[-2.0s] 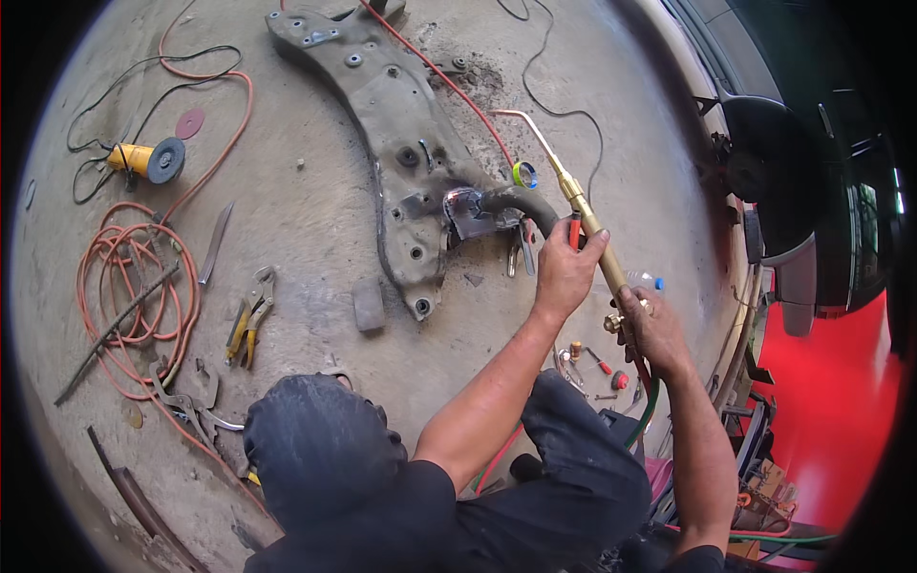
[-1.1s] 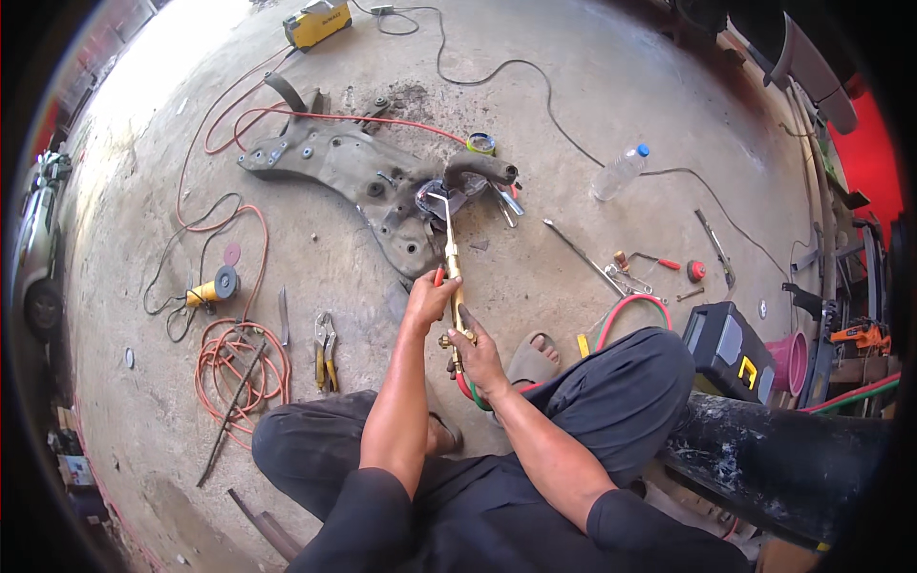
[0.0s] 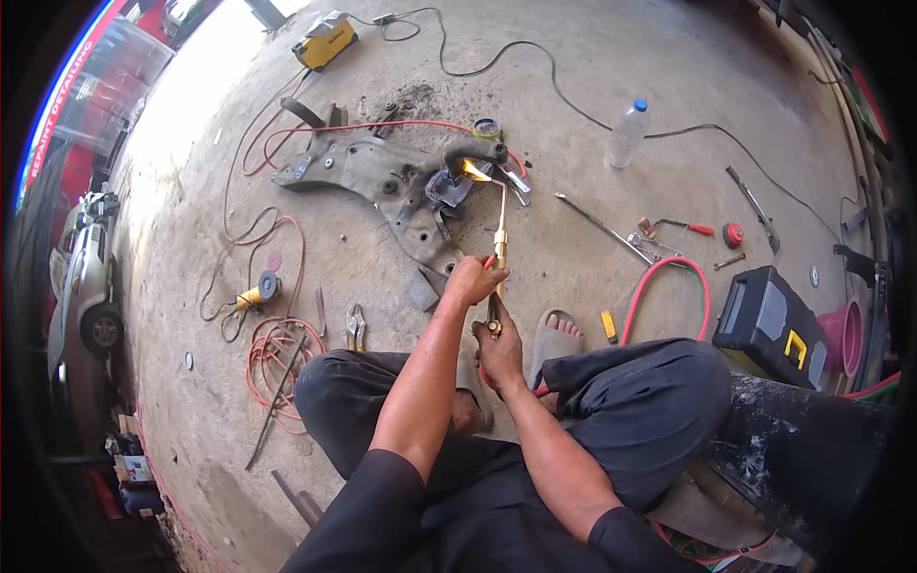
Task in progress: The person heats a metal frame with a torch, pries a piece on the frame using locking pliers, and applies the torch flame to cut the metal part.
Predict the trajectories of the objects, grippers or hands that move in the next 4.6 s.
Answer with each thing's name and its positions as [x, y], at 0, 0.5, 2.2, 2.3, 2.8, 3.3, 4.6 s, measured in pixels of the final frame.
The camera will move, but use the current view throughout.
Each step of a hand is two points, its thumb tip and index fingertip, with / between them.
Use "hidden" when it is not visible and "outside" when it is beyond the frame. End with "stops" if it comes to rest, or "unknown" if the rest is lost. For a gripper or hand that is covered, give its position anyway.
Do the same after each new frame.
brass gas torch: [500, 258] [478, 253] stops
red lighter: [489, 264] [471, 267] stops
left hand: [508, 271]/[494, 271] [487, 273]/[471, 264] stops
right hand: [480, 326]/[496, 294] [456, 326]/[471, 296] [466, 324]/[480, 313] [467, 323]/[480, 312] [467, 323]/[480, 313] [467, 322]/[479, 311] [481, 315]/[479, 303]

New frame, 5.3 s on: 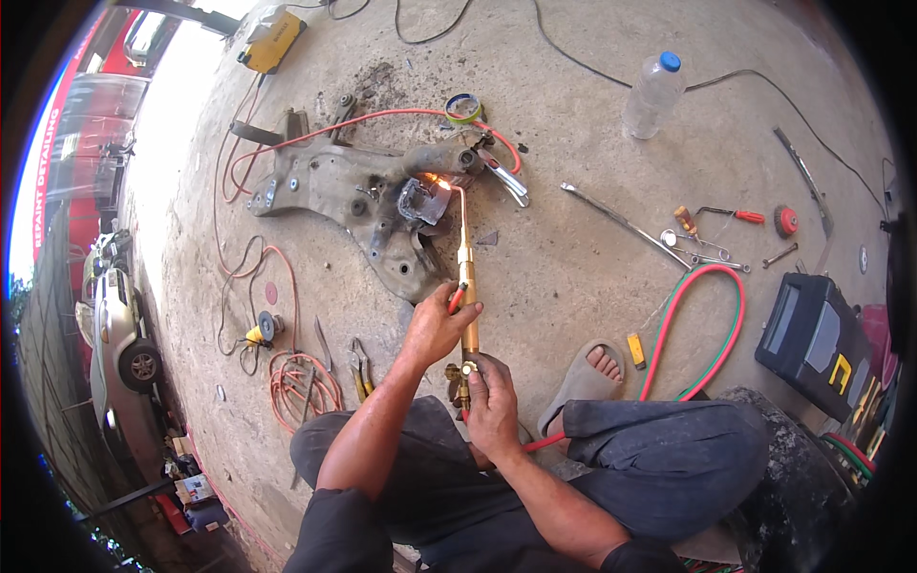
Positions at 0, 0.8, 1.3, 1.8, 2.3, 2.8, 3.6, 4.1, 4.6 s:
brass gas torch: [467, 279] [467, 278] [466, 278] [466, 277] [466, 276] [466, 275] [466, 275] [450, 295] [520, 267]
red lighter: [457, 298] [457, 295] [456, 294] [456, 293] [457, 292] [455, 292] [457, 291] [436, 294] [460, 322]
left hand: [480, 305]/[456, 285] [480, 302]/[456, 285] [479, 300]/[455, 284] [479, 298]/[455, 282] [479, 297]/[456, 282] [479, 296]/[455, 282] [479, 296]/[456, 281] [473, 304]/[461, 305] [465, 316]/[465, 322]
right hand: [474, 373]/[473, 356] [476, 371]/[475, 354] [476, 368]/[475, 352] [477, 367]/[476, 351] [476, 368]/[475, 352] [477, 367]/[476, 350] [477, 367]/[476, 351] [475, 384]/[481, 366] [543, 409]/[592, 313]

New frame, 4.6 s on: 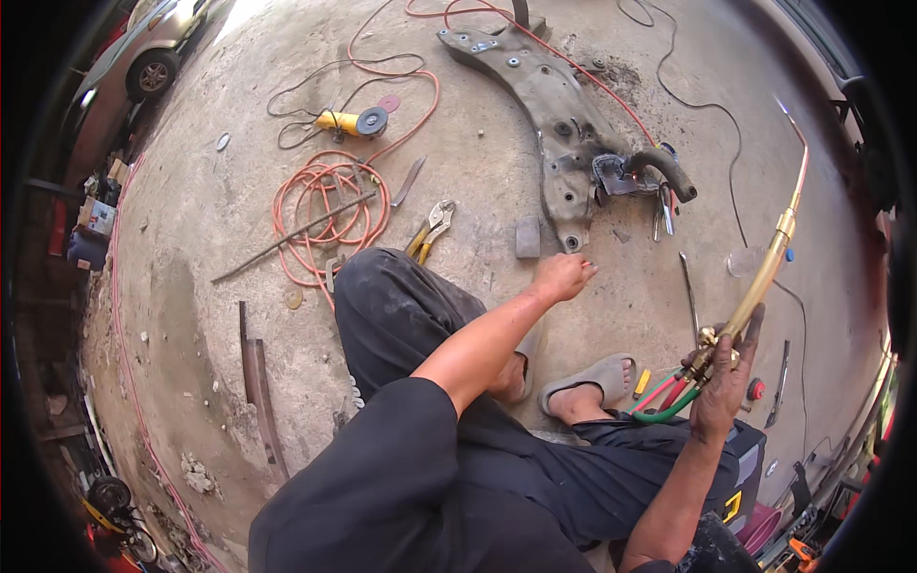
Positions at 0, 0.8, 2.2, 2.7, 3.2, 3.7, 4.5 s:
brass gas torch: [768, 265] [787, 240] [777, 257] [762, 258] [720, 272] [647, 254] [641, 254]
red lighter: [587, 265] [448, 283] [448, 283] [448, 283] hidden hidden hidden
yellow-handled locking pliers: [430, 231] [422, 207] [625, 234] [552, 227] [488, 221] [493, 208] [493, 208]
dark metal plate piece: [615, 175] [615, 175] [620, 172] [551, 155] [472, 171] [466, 165] [466, 165]
left hand: [594, 264]/[578, 268] [433, 225]/[426, 227] [629, 221]/[622, 237] [559, 213]/[550, 225] [475, 181]/[472, 206] [656, 264]/[642, 245] [651, 269]/[633, 252]
right hand: [728, 333]/[757, 307] [773, 321]/[784, 289] [768, 332]/[766, 308] [750, 327]/[759, 297] [686, 341]/[716, 303] [621, 304]/[646, 277] [639, 303]/[643, 301]

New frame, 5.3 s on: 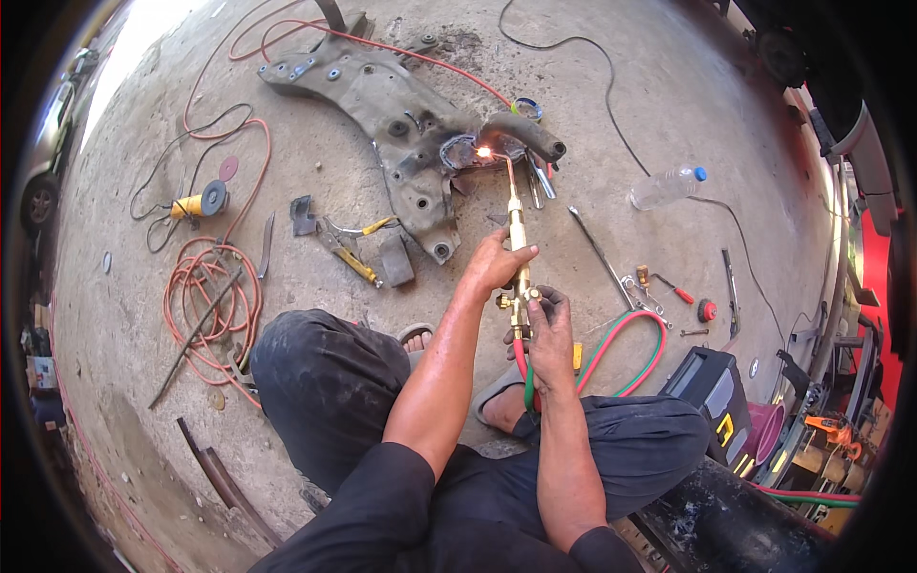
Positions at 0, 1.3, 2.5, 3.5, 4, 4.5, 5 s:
brass gas torch: [519, 238] [514, 237] [506, 236] [500, 237] [496, 235] stops
left hand: [536, 250]/[514, 232] [530, 249]/[509, 230] [520, 250]/[496, 228] [510, 251]/[488, 229] [504, 250]/[487, 230] [498, 248]/[482, 233] [506, 251]/[484, 233]

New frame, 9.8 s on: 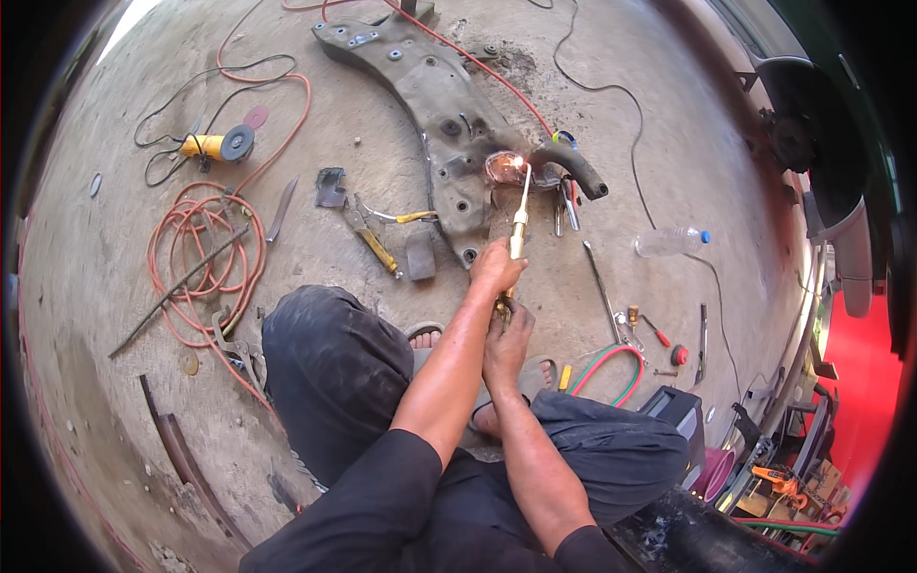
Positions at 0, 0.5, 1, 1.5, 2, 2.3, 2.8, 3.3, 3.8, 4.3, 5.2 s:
brass gas torch: [517, 242] [525, 236] [531, 236] [525, 235] [524, 237] [523, 236] [523, 236] [522, 236] [519, 235] [521, 246] [533, 266]

